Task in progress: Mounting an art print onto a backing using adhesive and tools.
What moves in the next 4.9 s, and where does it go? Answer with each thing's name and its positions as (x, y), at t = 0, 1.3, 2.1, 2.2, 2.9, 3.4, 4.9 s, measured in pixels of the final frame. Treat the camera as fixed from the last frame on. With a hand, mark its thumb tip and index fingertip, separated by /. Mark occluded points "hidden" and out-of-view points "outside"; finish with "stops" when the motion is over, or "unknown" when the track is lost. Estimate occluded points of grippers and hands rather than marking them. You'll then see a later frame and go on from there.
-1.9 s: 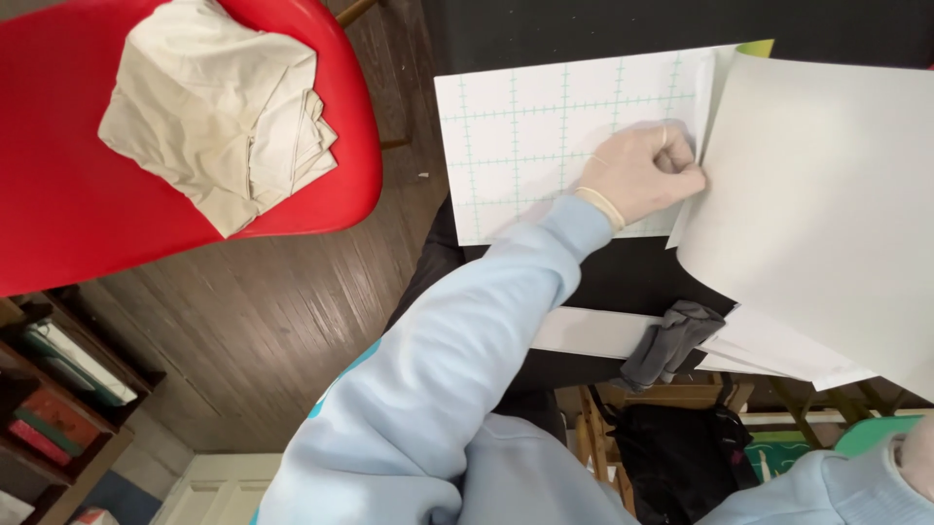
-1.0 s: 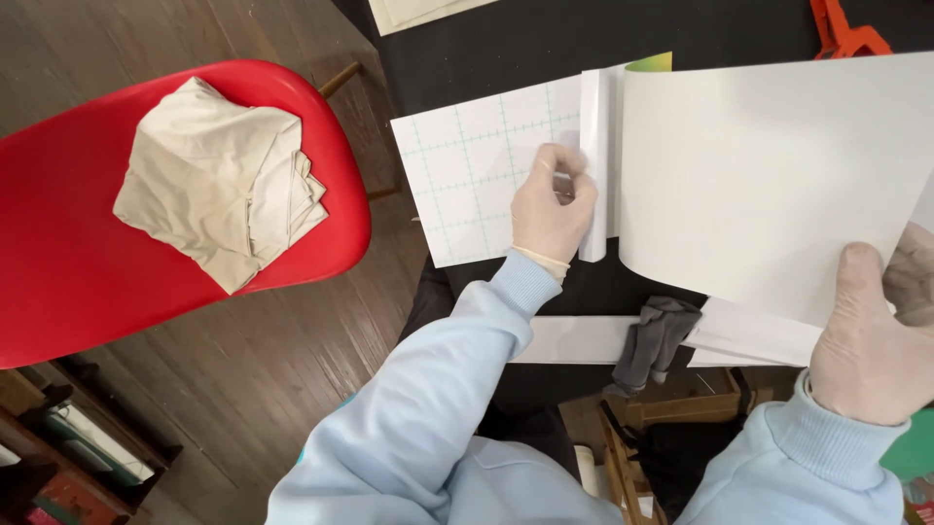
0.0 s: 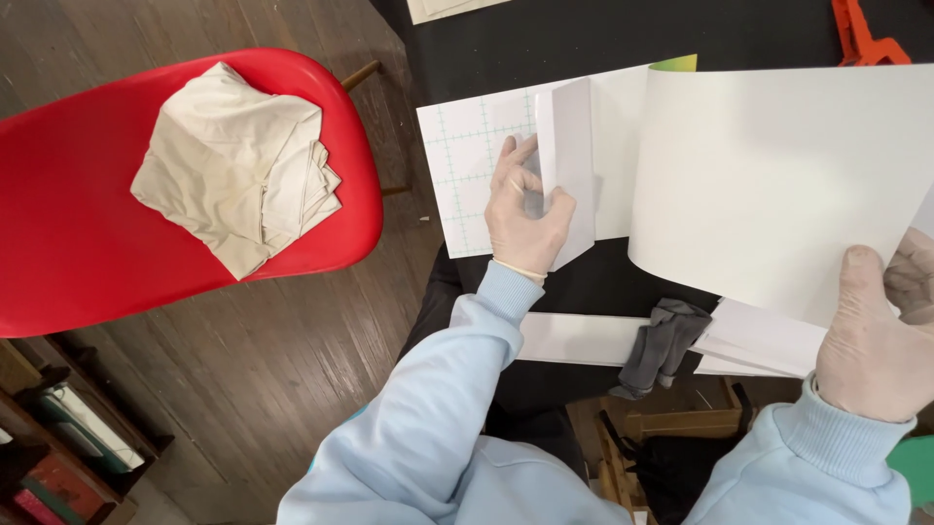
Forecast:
colorful art print with white back: (773, 182) (767, 188) (787, 179) (790, 176) (780, 170) (783, 165) (778, 182)
white release paper with green grid: (533, 160) (530, 169) (536, 159) (535, 161) (519, 163) (512, 169) (520, 182)
white adhesive backing board: (616, 157) (616, 157) (616, 157) (616, 157) (616, 157) (618, 133) (616, 144)
left hand: (560, 191)/(544, 198) (537, 183)/(521, 171) (525, 173)/(483, 133) (518, 174)/(489, 146) (496, 169)/(473, 147) (472, 175)/(459, 172) (510, 159)/(464, 121)
right hand: (854, 256)/(882, 239) (852, 252)/(882, 236) (860, 247)/(892, 226) (861, 246)/(893, 225) (850, 241)/(872, 225) (847, 230)/(871, 215) (838, 245)/(863, 227)

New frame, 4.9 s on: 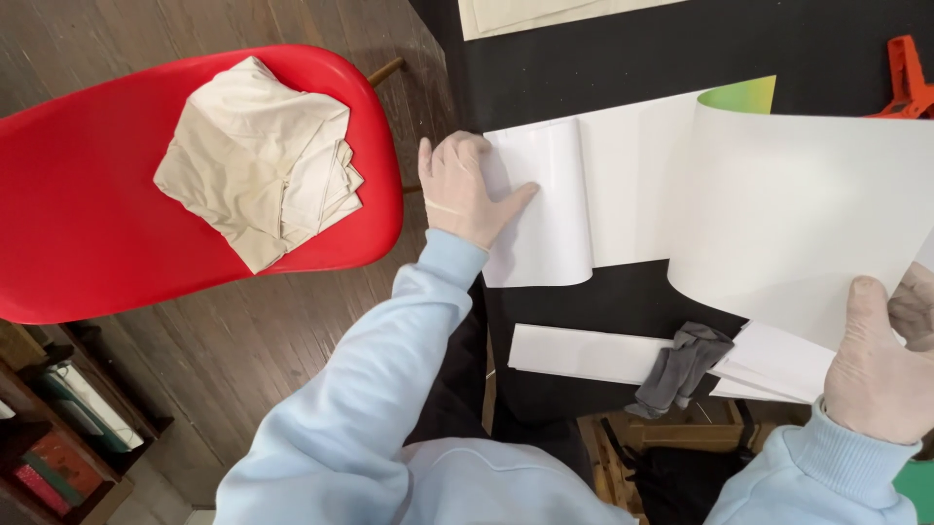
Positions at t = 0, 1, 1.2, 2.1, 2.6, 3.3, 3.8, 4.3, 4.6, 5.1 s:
colorful art print with white back: (800, 219) (800, 208) (803, 207) (808, 210) (807, 201) (801, 201) (799, 195) (782, 193) stops
white release paper with green grid: (537, 207) (509, 214) (502, 216) (530, 204) (499, 227) (480, 224) (465, 234) (478, 201) (496, 199) (498, 220)
white adhesive backing board: (635, 182) (624, 171) (626, 172) (637, 162) (623, 155) stops
left hand: (528, 184)/(484, 146) (464, 188)/(475, 149) (453, 197)/(481, 147) (512, 203)/(481, 152) (507, 201)/(489, 176) (472, 197)/(463, 154) (441, 210)/(454, 155) (442, 193)/(475, 131) (474, 190)/(463, 151) (492, 204)/(459, 172)
right hand: (860, 285)/(888, 268) (865, 277)/(892, 259) (870, 275)/(895, 258) (867, 280)/(905, 265) (863, 278)/(893, 262) (862, 268)/(894, 256) (867, 264)/(902, 251) (852, 259)/(895, 244) stops

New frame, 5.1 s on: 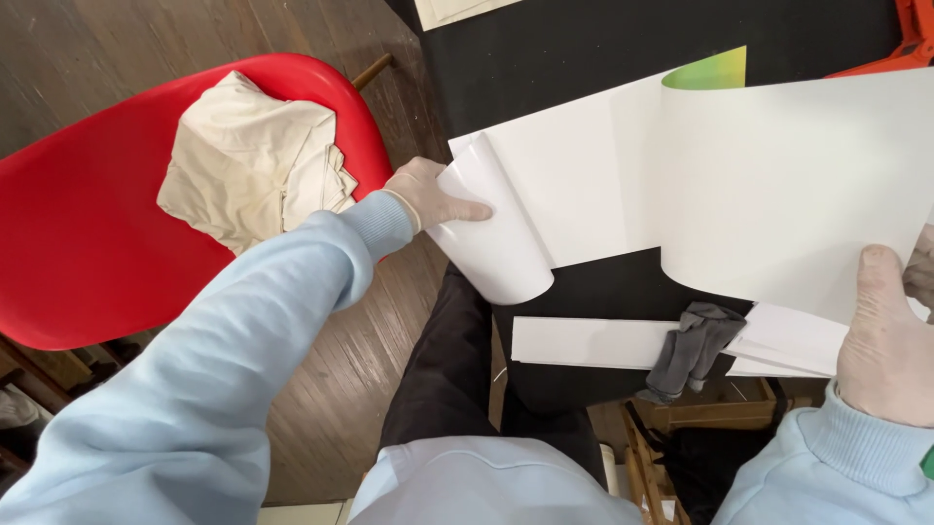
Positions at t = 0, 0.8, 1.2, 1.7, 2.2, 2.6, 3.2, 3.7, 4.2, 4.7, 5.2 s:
colorful art print with white back: (788, 190) (787, 194) (791, 193) (793, 197) (807, 197) stops
white release paper with green grid: (496, 230) (472, 234) (467, 248) (481, 224) (499, 230) (496, 239) (478, 251) (481, 251) (471, 255) (470, 261) (462, 278)
left hand: (488, 215)/(455, 183) (457, 218)/(445, 167) (448, 227)/(445, 169) (453, 213)/(438, 149) (496, 198)/(457, 164) (491, 204)/(471, 177) (466, 220)/(458, 201) (461, 239)/(455, 216) (447, 269)/(438, 246) (447, 285)/(444, 261) (435, 314)/(434, 281)
right hand: (868, 257)/(917, 241) (872, 259)/(912, 236) (870, 257)/(912, 236) (875, 263)/(915, 242) (886, 263)/outside (881, 260)/(933, 237) (879, 261)/(910, 246) (891, 263)/(910, 248) (899, 260)/(910, 257) (908, 265)/(919, 261) (907, 267)/(910, 249)

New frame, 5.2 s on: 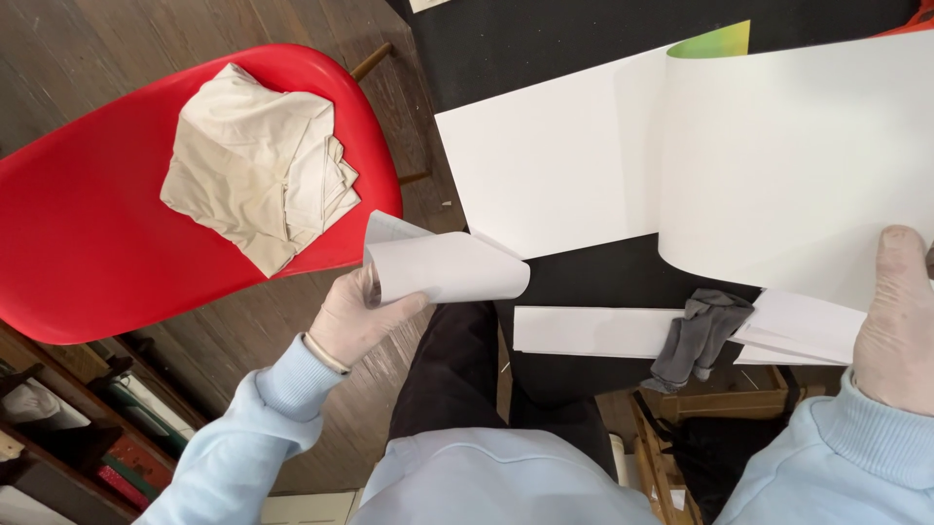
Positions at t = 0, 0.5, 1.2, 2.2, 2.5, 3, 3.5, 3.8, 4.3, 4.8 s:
colorful art print with white back: (788, 163) (786, 162) (803, 132) (840, 13) (722, 50) outside outside outside outside outside
white release paper with green grid: (445, 265) (437, 277) (415, 291) outside outside outside outside outside (753, 120) (590, 99)
left hand: (419, 302)/(418, 269) (414, 324)/(414, 293) (383, 343)/(385, 316) outside outside outside outside outside outside outside
right hand: (893, 233)/(900, 214) (890, 228)/(897, 197) (912, 204)/(905, 176) (759, 123)/(788, 99) (704, 132)/(735, 105) (652, 140)/(650, 118) (690, 116)/(728, 74) (691, 115)/(741, 70) (682, 132)/(741, 89) (632, 163)/(697, 130)

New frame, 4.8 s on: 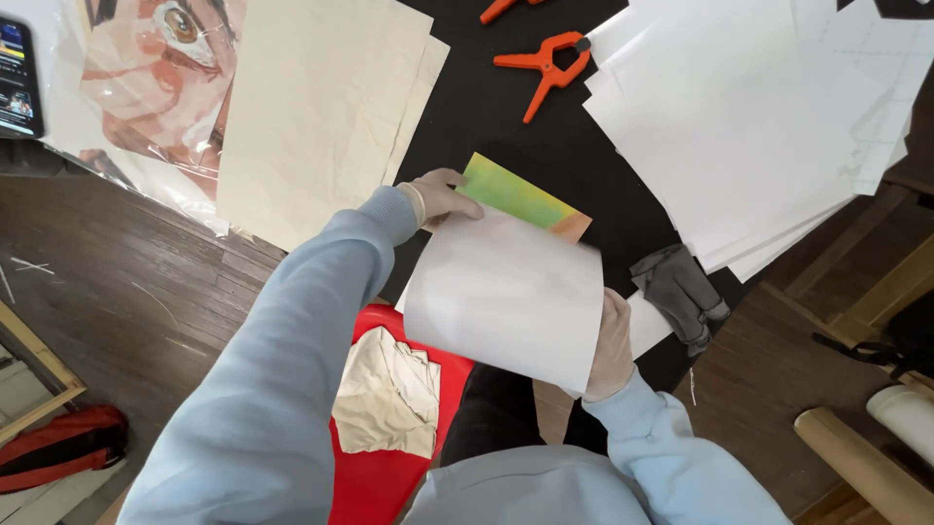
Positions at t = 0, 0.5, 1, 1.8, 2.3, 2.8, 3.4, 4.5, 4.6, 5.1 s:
colorful art print with white back: (522, 204) (520, 203) (510, 244) (495, 311) (480, 307) (434, 282) (447, 314) (637, 221) (639, 221) (478, 219)
white release paper with green grid: (506, 295) (491, 286) (498, 263) (503, 240) (511, 236) (511, 242) (531, 258) (527, 263) (526, 263) (533, 258)
dark gray cloth: (680, 295) (680, 295) (680, 295) (680, 295) (680, 295) (680, 295) (680, 295) (788, 283) (812, 286) (759, 252)
left hand: (481, 214)/(464, 183) (470, 222)/(472, 201) (481, 200)/(476, 177) (466, 195)/(482, 166) (476, 197)/(484, 182) (466, 364)/(457, 340) (498, 334)/(509, 330) (479, 343)/(497, 348) (479, 340)/(495, 366) (486, 338)/(501, 365)
right hand: (549, 330)/(564, 295) (545, 328)/(547, 297) (536, 339)/(563, 304) (548, 339)/(532, 332) (538, 328)/(536, 316) (526, 353)/(504, 330) (537, 376)/(519, 363) (806, 275)/(799, 245) (835, 268)/(810, 239) (750, 255)/(753, 217)

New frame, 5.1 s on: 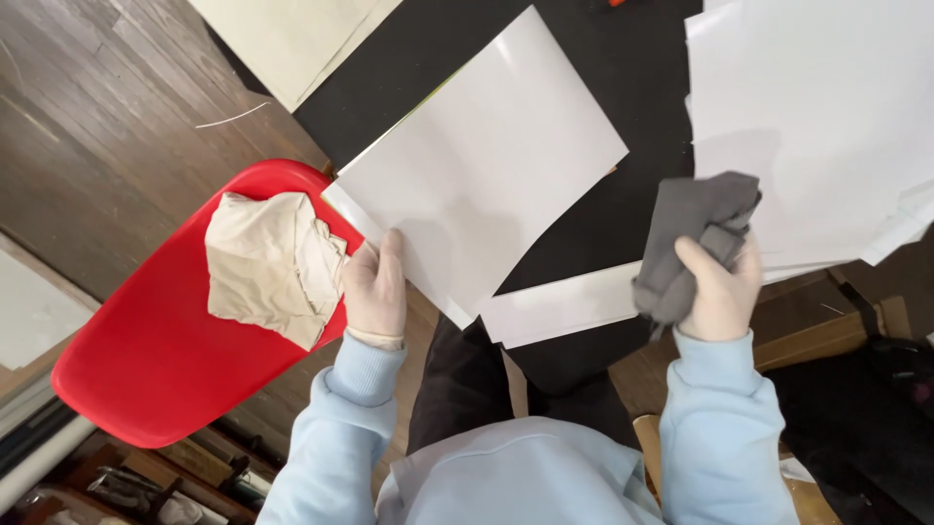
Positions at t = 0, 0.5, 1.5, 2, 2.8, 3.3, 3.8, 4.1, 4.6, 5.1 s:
colorful art print with white back: (430, 96) (435, 94) (442, 98) (431, 111) (369, 163) (399, 163) (405, 163) (422, 149) (453, 127) (467, 111)
white release paper with green grid: (474, 168) (460, 183) (468, 191) (456, 189) (456, 195) (469, 197) (470, 191) (471, 193) (474, 192) (478, 181)
dark gray cloth: (695, 241) (580, 163) (565, 144) (572, 134) (455, 144) (477, 151) (567, 115) (590, 123) (536, 110) (424, 161)
left hand: (391, 236)/(398, 271) (385, 243)/(402, 268) (396, 244)/(399, 283) (401, 246)/(404, 279) (389, 245)/(392, 265) (389, 241)/(389, 248) (390, 242)/(387, 240) (389, 241)/(393, 237) (385, 237)/(394, 230) (392, 237)/(403, 241)
right hand: (683, 244)/(701, 210) (593, 186)/(585, 150) (569, 165)/(564, 127) (567, 165)/(551, 121) (465, 163)/(446, 137) (480, 166)/(463, 141) (549, 133)/(543, 102) (571, 134)/(576, 104) (530, 129)/(525, 95) (432, 178)/(416, 145)

